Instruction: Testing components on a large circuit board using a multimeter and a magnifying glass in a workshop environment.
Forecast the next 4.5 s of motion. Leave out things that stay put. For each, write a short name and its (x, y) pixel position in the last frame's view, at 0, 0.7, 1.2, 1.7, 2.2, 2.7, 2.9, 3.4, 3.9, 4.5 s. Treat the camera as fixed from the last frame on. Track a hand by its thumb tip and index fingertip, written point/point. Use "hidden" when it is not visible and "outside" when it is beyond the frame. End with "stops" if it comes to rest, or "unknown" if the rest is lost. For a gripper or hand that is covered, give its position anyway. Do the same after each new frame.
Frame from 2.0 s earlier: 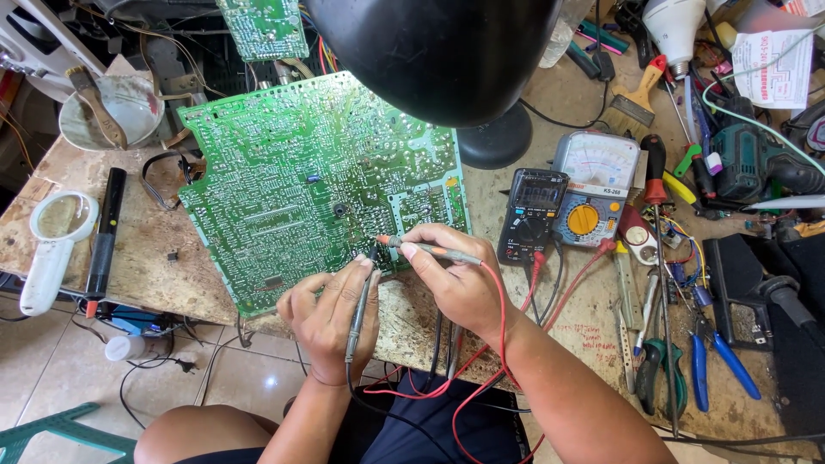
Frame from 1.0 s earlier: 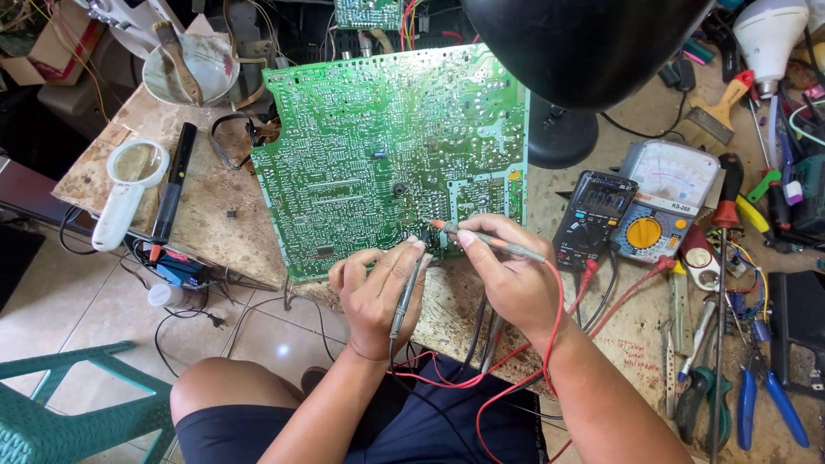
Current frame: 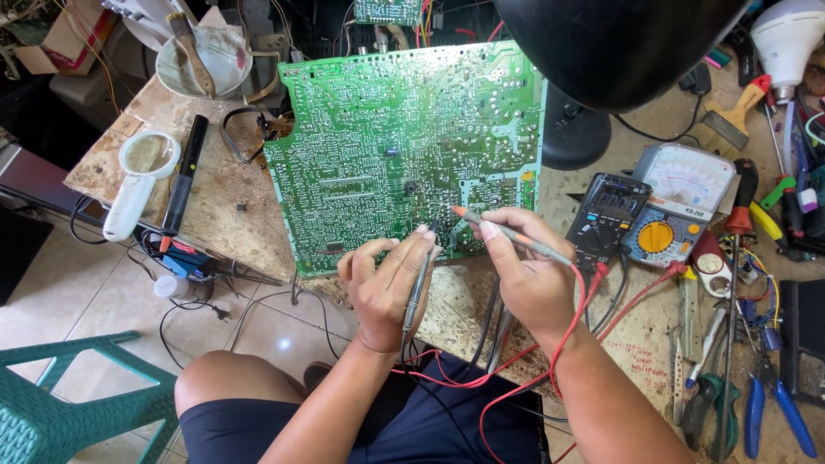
right hand: (487, 224)/(483, 215) (474, 227)/(469, 220) (476, 231)/(470, 219) (476, 231)/(468, 224) (494, 224)/(489, 216) stops

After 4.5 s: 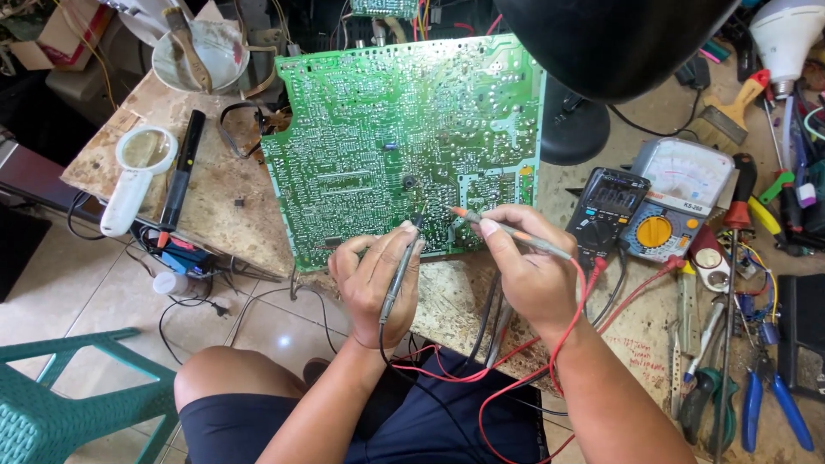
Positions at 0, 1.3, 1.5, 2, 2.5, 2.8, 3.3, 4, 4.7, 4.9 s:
grey multimeter probe with red tip and lead: (511, 231) (509, 235) (508, 237) (507, 239) (506, 241) (502, 241) (492, 239) stops
grey multimeter probe with black tip and lead: (398, 276) (392, 280) (393, 279) (393, 279) (407, 289) (407, 290) stops
left hand: (423, 243)/(415, 231) (418, 248)/(418, 242) (420, 248)/(419, 244) (420, 251)/(416, 245) (429, 257)/(425, 244) (431, 257)/(427, 244) stops
right hand: (488, 222)/(480, 216) (484, 228)/(478, 228) (479, 229)/(475, 230) (487, 230)/(478, 232) (483, 232)/(476, 229) (479, 233)/(472, 230) (472, 233)/(466, 231) stops

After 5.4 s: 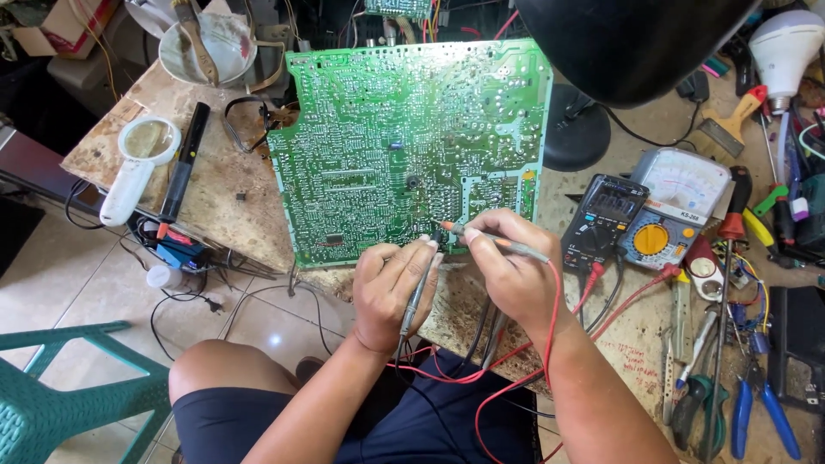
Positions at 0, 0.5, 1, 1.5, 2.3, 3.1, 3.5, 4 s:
grey multimeter probe with red tip and lead: (494, 240) (497, 238) (513, 230) (511, 230) (511, 230) (526, 226) (520, 229) (500, 231)
grey multimeter probe with black tip and lead: (418, 291) (417, 287) (400, 267) (399, 267) (393, 267) stops
left hand: (437, 257)/(435, 246) (440, 253)/(437, 242) (425, 237)/(417, 224) (423, 235)/(416, 220) (421, 235)/(415, 222) (421, 234)/(415, 223) (422, 234)/(417, 223) (414, 232)/(409, 222)
right hand: (475, 231)/(467, 235) (478, 231)/(469, 232) (492, 219)/(487, 211) (490, 220)/(486, 210) (489, 219)/(487, 212) (503, 215)/(500, 207) (497, 218)/(495, 210) (478, 226)/(476, 214)

